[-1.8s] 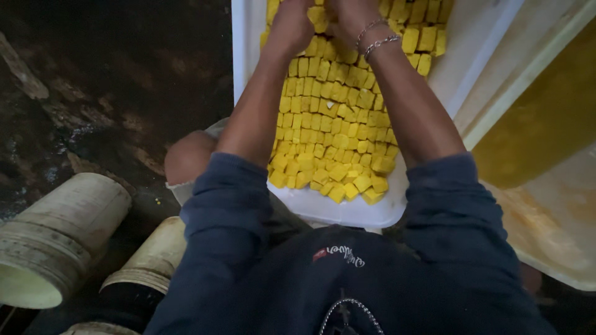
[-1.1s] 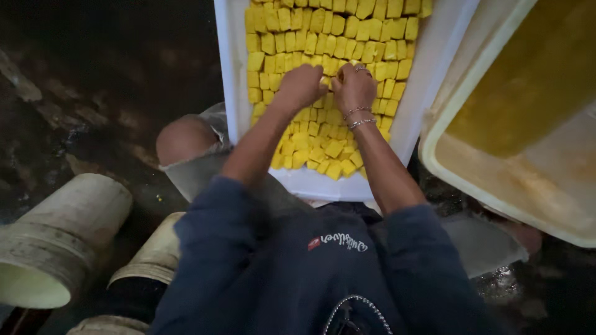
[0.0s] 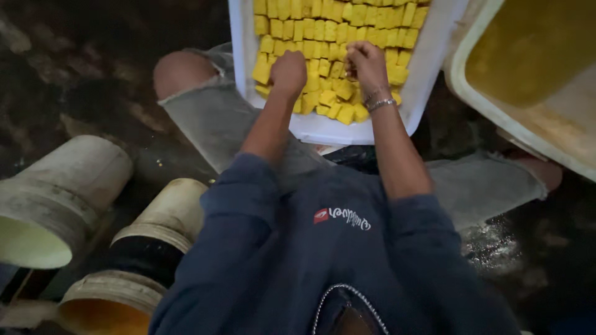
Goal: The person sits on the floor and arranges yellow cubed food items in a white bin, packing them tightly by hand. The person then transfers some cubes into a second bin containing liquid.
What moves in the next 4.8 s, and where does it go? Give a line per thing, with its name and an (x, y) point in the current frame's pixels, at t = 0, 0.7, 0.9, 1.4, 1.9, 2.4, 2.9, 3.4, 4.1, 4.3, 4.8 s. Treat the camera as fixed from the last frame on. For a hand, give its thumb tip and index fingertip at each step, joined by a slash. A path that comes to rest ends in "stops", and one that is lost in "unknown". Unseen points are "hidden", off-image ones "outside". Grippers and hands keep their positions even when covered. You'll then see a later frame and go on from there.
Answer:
small yellow tofu scrap: hidden hidden hidden (395, 55) (479, 97) hidden hidden hidden hidden hidden hidden
left hand: (299, 63)/(298, 62) (321, 58)/(320, 56) (288, 21)/(287, 11) (225, 9)/outside (237, 21)/(234, 11) (219, 5)/outside (250, 8)/outside (273, 50)/(273, 48) (269, 84)/(269, 84) (270, 81)/(273, 79) (285, 99)/(284, 91)
right hand: (350, 46)/(347, 46) (344, 71)/(340, 70) (333, 97)/(336, 95) (426, 55)/(406, 48) (506, 110)/(496, 96) outside (466, 42)/(465, 31) (375, 64)/(372, 58) (336, 106)/(339, 95) (337, 108)/(338, 94) (339, 106)/(345, 87)

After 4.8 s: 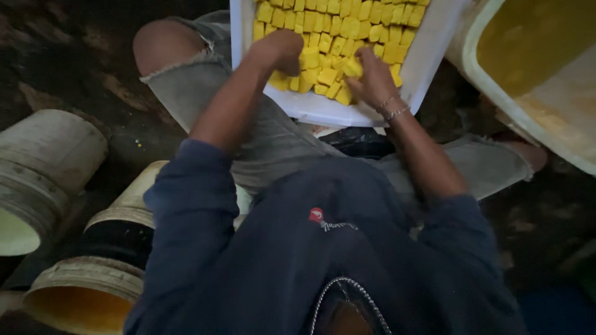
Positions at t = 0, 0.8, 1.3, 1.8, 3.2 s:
stack of yellow tofu cubes: (309, 59) (329, 31) (362, 25) (367, 19) (347, 0)
left hand: (290, 70)/(289, 61) (327, 22)/(331, 19) (348, 15)/(356, 32) (353, 6)/(361, 23) outside
right hand: (348, 81)/(355, 61) (340, 100)/(339, 83) (357, 35)/(373, 10) (363, 29)/(381, 6) (337, 29)/outside

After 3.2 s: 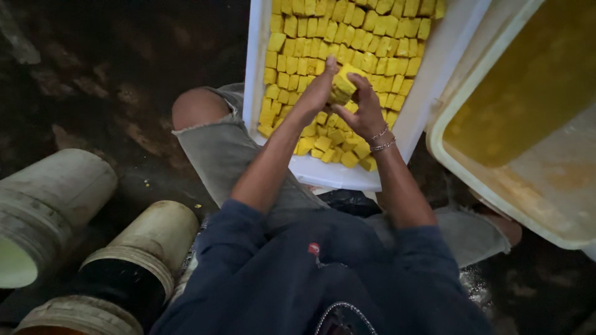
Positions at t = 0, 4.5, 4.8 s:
right hand: (335, 104)/(351, 72) (354, 170)/(360, 147) (350, 167)/(357, 143)

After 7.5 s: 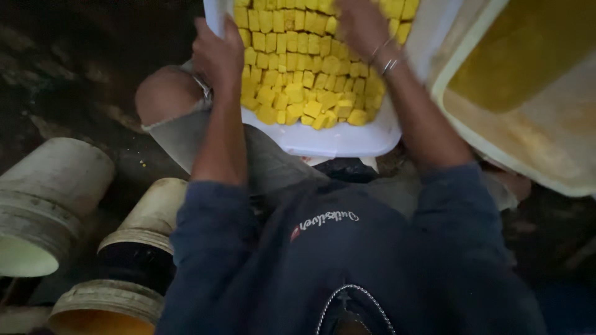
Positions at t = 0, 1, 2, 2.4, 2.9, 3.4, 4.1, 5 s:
handful of yellow tofu cubes: hidden hidden (253, 99) (291, 50) outside hidden hidden hidden
left hand: (227, 16)/(210, 22) (224, 10)/(206, 16) (224, 12)/(209, 15) (224, 9)/(208, 15) (226, 2)/(210, 13) outside/(211, 11) (314, 91)/(319, 80) (316, 100)/(320, 84)

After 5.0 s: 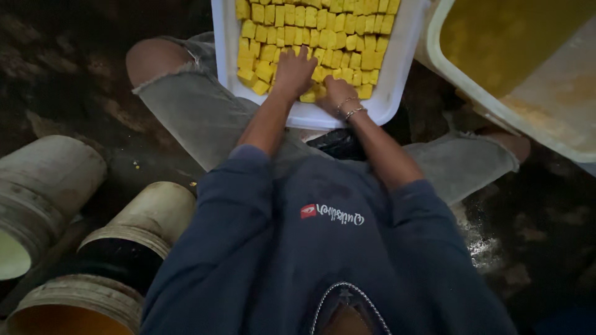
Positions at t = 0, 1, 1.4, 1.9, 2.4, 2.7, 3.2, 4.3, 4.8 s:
handful of yellow tofu cubes: hidden hidden hidden hidden hidden hidden hidden (369, 16) outside
left hand: (309, 80)/(312, 64) (279, 82)/(280, 78) (297, 45)/(297, 35) (276, 71)/(275, 69) (275, 69)/(274, 57) (260, 73)/(258, 63) (267, 59)/(262, 44) outside outside
right hand: (319, 100)/(328, 89) (303, 102)/(308, 97) (304, 96)/(310, 93) (309, 90)/(314, 88) (279, 91)/(291, 76) (274, 97)/(283, 84) (323, 38)/(326, 30) (359, 24)/(374, 13) outside

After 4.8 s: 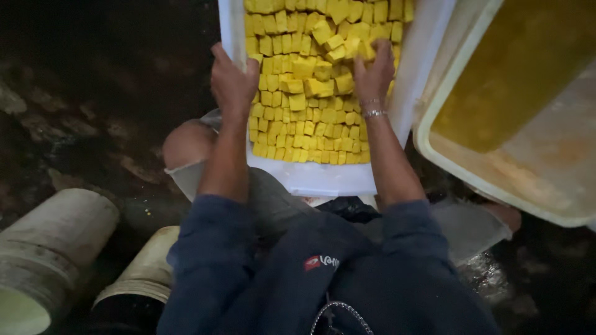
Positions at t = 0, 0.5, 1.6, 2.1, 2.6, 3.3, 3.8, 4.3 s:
handful of yellow tofu cubes: (365, 51) outside hidden hidden hidden hidden hidden hidden
handful of yellow tofu cubes: hidden hidden hidden hidden (333, 54) (321, 70) (359, 39) hidden
right hand: (356, 57)/(371, 42) (334, 16)/outside outside (321, 26)/(328, 15) (334, 58)/(336, 43) (320, 76)/(329, 66) (349, 62)/(363, 40) outside

